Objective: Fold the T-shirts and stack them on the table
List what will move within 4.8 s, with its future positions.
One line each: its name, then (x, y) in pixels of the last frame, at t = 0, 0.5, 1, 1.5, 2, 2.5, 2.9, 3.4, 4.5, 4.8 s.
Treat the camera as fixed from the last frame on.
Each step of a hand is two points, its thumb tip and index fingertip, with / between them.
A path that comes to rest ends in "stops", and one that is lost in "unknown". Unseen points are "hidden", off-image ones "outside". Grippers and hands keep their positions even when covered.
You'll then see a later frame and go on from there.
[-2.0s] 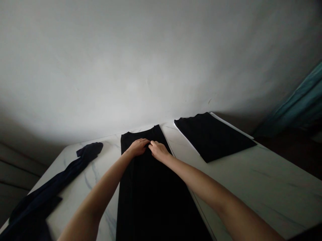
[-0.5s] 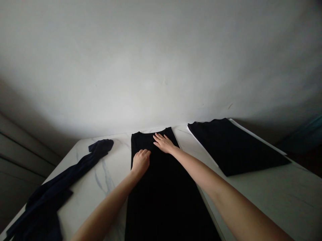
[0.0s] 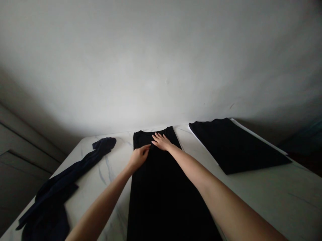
black T-shirt: (164, 187) (154, 171) (154, 166) (168, 200) (168, 200) (168, 200) (168, 200) (168, 200) (168, 203) (163, 176)
left hand: (147, 150)/(150, 146) (131, 133)/(134, 132) (136, 133)/(136, 132) (140, 140)/(142, 134) (153, 148)/(151, 139) (157, 153)/(157, 143) (163, 165)/(163, 153) (160, 232)/(159, 201) outside (135, 207)/(137, 204)
right hand: (152, 142)/(152, 136) (147, 137)/(149, 135) (150, 136)/(150, 135) (139, 141)/(138, 135) (157, 138)/(162, 131) (159, 146)/(160, 138) (161, 160)/(163, 147) (181, 221)/(176, 191) outside (198, 189)/(190, 185)

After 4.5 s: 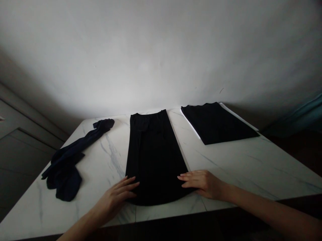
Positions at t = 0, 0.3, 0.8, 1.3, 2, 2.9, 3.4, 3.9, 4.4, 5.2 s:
black T-shirt: (154, 159) (151, 141) (150, 126) (150, 131) (150, 128) (150, 129) (149, 126) stops
left hand: (127, 198)/(137, 196) (129, 160)/(131, 160) (135, 108)/(135, 109) (137, 115)/(133, 115) (132, 118)/(130, 120) (132, 114)/(129, 113) (148, 127)/(145, 121) (131, 133)/(126, 133) (130, 136)/(127, 135) (149, 129)/(150, 122)
right hand: (192, 188)/(180, 188) (177, 150)/(173, 149) (161, 108)/(160, 110) (162, 110)/(162, 115) (166, 114)/(168, 115) (165, 110)/(167, 110) (149, 125)/(152, 120) (168, 126)/(172, 125) (172, 131)/(176, 134) (154, 124)/(154, 119)

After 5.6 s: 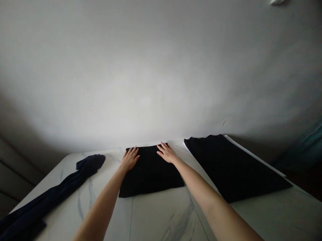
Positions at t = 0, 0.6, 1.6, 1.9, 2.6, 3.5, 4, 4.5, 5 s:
left hand: (138, 156)/(138, 149) (130, 148)/(127, 149) (132, 170)/(133, 161) (112, 188)/(113, 188) (125, 189)/(122, 193) (121, 193)/(117, 204) (151, 196)/(155, 180) (141, 203)/(136, 182) (137, 179)/(134, 169)
right hand: (157, 152)/(157, 146) (165, 144)/(166, 143) (170, 159)/(168, 151) (191, 175)/(189, 177) unknown

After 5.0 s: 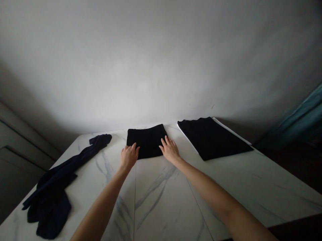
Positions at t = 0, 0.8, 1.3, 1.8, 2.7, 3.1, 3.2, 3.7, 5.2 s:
black T-shirt: (147, 142) (147, 142) (148, 143) (148, 143) (235, 136) (212, 138) (208, 140) (217, 139) (205, 144)
left hand: (139, 148)/(136, 142) (139, 135)/(135, 130) (130, 133)/(126, 132) unknown
right hand: (159, 146)/(161, 140) (154, 131)/(158, 125) (162, 129)/(164, 127) (159, 126)/(160, 128) (243, 112)/(238, 116) (216, 119)/(215, 120) (214, 122)/(213, 123) (225, 134)/(229, 137) (213, 121)/(214, 122)

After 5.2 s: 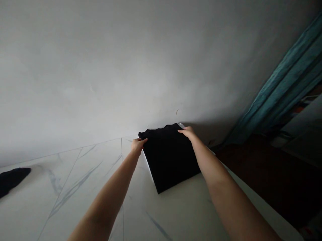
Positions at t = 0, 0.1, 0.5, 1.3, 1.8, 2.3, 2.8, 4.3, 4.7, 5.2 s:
navy blue T-shirt: (12, 181) (12, 181) (12, 181) (12, 181) (12, 181) outside outside (81, 220) (83, 229) outside
left hand: (149, 138)/(145, 141) (149, 139)/(145, 141) (148, 142)/(144, 136) (178, 163)/(170, 152) (158, 173)/(154, 157) outside outside unknown
right hand: (178, 130)/(180, 129) (180, 130)/(181, 130) (179, 131)/(180, 127) (176, 156)/(176, 147) unknown

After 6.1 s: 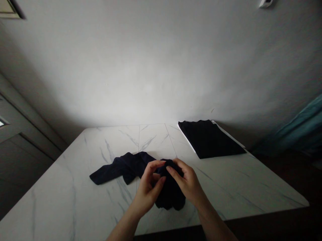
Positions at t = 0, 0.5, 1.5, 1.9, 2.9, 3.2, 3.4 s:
navy blue T-shirt: (153, 175) (167, 162) (173, 156) (152, 166) (155, 157) stops
left hand: (165, 178)/(163, 164) (154, 155)/(154, 159) (132, 140)/(132, 144) (145, 129)/(147, 130) (154, 145)/(161, 146) (157, 137)/(154, 132) (155, 132)/(150, 130)
right hand: (167, 167)/(167, 169) (203, 144)/(197, 147) (237, 116)/(229, 114) (155, 135)/(150, 137) (159, 128)/(161, 133) (166, 127)/(167, 131) (160, 133)/(164, 135)

